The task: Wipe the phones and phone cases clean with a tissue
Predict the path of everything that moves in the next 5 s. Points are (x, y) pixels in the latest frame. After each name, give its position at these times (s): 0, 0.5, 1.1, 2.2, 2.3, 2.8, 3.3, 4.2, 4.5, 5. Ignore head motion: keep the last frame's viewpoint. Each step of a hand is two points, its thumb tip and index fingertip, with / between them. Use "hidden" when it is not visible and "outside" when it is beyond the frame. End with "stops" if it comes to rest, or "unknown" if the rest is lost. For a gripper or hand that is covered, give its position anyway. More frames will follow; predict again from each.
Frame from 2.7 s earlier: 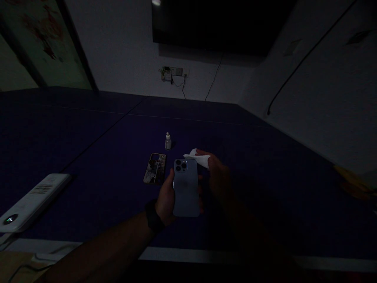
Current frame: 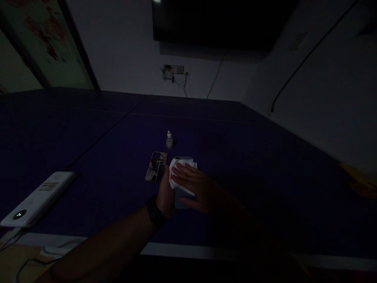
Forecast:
blue smartphone: (185, 185) (184, 182) (184, 181) (176, 174) (176, 174) (174, 173) (175, 173) (176, 174) (177, 171) (178, 171)
white tissue: (181, 175) (183, 182) (185, 174) (178, 195) (185, 187) (187, 182) (180, 189) (188, 184) (173, 190) (180, 184)
left hand: (169, 165)/(187, 163) (169, 164)/(191, 165) (169, 164)/(192, 164) (163, 161)/(189, 165) stops
right hand: (179, 200)/(169, 179) (185, 194)/(173, 193) (189, 185)/(178, 182) (185, 205)/(175, 207) (188, 198)/(177, 199) (194, 191)/(185, 190) (194, 198)/(182, 199) (197, 194)/(183, 189) (181, 203)/(164, 197) (187, 198)/(170, 196)

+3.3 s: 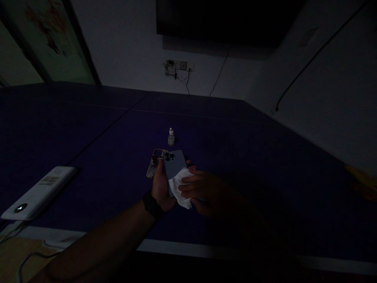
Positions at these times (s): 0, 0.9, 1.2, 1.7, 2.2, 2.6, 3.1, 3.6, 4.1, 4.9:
blue smartphone: (177, 171) (177, 172) (178, 168) (179, 169) (176, 172) (176, 171) (178, 172) (180, 174) (182, 178) (186, 181)
white tissue: (181, 187) (189, 182) (174, 188) (182, 182) (187, 182) (183, 186) (195, 184) (196, 159) (183, 179) (185, 178)
left hand: (163, 158)/(187, 159) (165, 157)/(188, 159) (164, 158)/(191, 165) (163, 158)/(191, 163) (164, 157)/(186, 159) (163, 157)/(187, 160) (162, 156)/(185, 158) (165, 157)/(192, 163) (169, 159)/(193, 161) (169, 161)/(192, 167)
right hand: (196, 197)/(183, 197) (198, 192)/(185, 187) (182, 201)/(165, 195) (188, 196)/(171, 193) (201, 191)/(185, 185) (197, 197)/(181, 192) (208, 185)/(194, 185) (205, 168)/(194, 160) (196, 189)/(182, 185) (192, 190)/(175, 185)

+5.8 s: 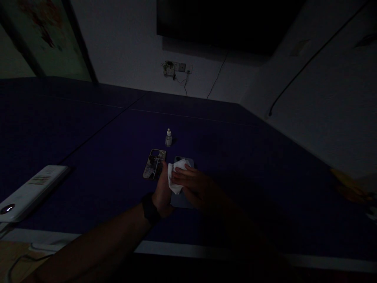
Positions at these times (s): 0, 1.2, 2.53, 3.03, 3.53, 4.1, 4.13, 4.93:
white tissue: (178, 175) (195, 160) (196, 165) (193, 162) (191, 166) (195, 162) (194, 161) (189, 166)
left hand: (167, 163)/(191, 165) (168, 162)/(197, 175) (171, 163)/(200, 176) (172, 163)/(201, 174) unknown
right hand: (185, 187)/(168, 182) (201, 169)/(188, 163) (203, 174)/(189, 168) (203, 174)/(190, 165) (201, 177)/(187, 170) (202, 171)/(190, 164) (202, 172)/(189, 164) (196, 178)/(183, 170)

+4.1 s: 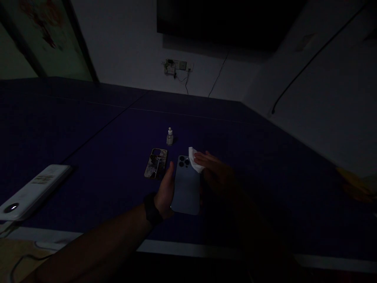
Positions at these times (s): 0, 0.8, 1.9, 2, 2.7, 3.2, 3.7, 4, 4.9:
white tissue: (196, 160) (191, 165) (196, 166) (188, 166) (181, 179) (188, 172) (187, 175) (187, 174) (192, 163)
left hand: (173, 162)/(202, 171) (170, 161)/(194, 164) (168, 161)/(194, 164) (168, 161)/(192, 162) (167, 162)/(189, 163) (167, 161)/(191, 164) (167, 160)/(190, 160) (166, 160)/(190, 161) (170, 161)/(196, 163)
right hand: (204, 171)/(191, 163) (198, 177)/(185, 169) (204, 173)/(191, 169) (197, 176)/(184, 169) (190, 188)/(174, 188) (196, 182)/(182, 180) (197, 183)/(183, 183) (198, 182)/(185, 182) (200, 171)/(187, 168)

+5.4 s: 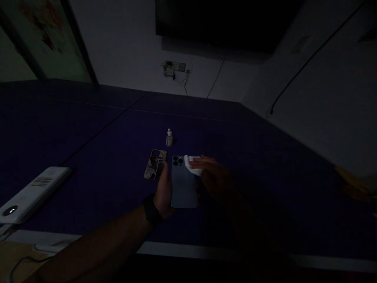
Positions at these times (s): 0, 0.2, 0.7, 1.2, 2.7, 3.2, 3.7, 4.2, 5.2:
white tissue: (193, 164) (184, 169) (180, 174) (179, 180) (191, 170) (180, 186) (182, 181) (189, 178) (219, 157)
left hand: (168, 162)/(194, 165) (168, 162)/(190, 162) (167, 163)/(187, 163) (167, 163)/(187, 164) (167, 163)/(191, 164) (164, 161)/(191, 164) (165, 162)/(186, 163) (166, 161)/(187, 162) (162, 158)/(191, 168)
right hand: (201, 172)/(189, 168) (189, 180)/(175, 175) (187, 186)/(172, 181) (188, 190)/(173, 189) (200, 179)/(187, 179) (188, 197)/(170, 195) (194, 189)/(178, 188) (196, 190)/(184, 190) (215, 153)/(211, 150)

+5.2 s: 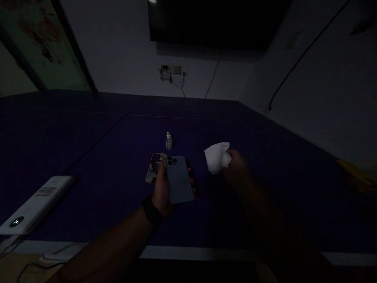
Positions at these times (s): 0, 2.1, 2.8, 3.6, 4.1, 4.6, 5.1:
blue smartphone: (179, 179) (200, 165) (188, 169) (184, 174) (185, 174) (187, 175) (184, 177)
white tissue: (217, 157) (190, 145) stops
patterned phone case: (156, 167) (162, 154) (177, 174) (182, 175) (185, 161) (187, 160) (185, 158)
left hand: (162, 161)/(191, 170) (166, 160)/(158, 151) (175, 160)/(179, 153) (175, 158)/(183, 155) (176, 166)/(182, 158) (182, 169)/(185, 160) (178, 161)/(181, 164)
right hand: (214, 154)/(210, 151) (208, 153)/(195, 151) (195, 156)/(189, 160) (193, 157)/(192, 154) (192, 164)/(186, 162) (194, 161)/(190, 161) (191, 160)/(187, 160)

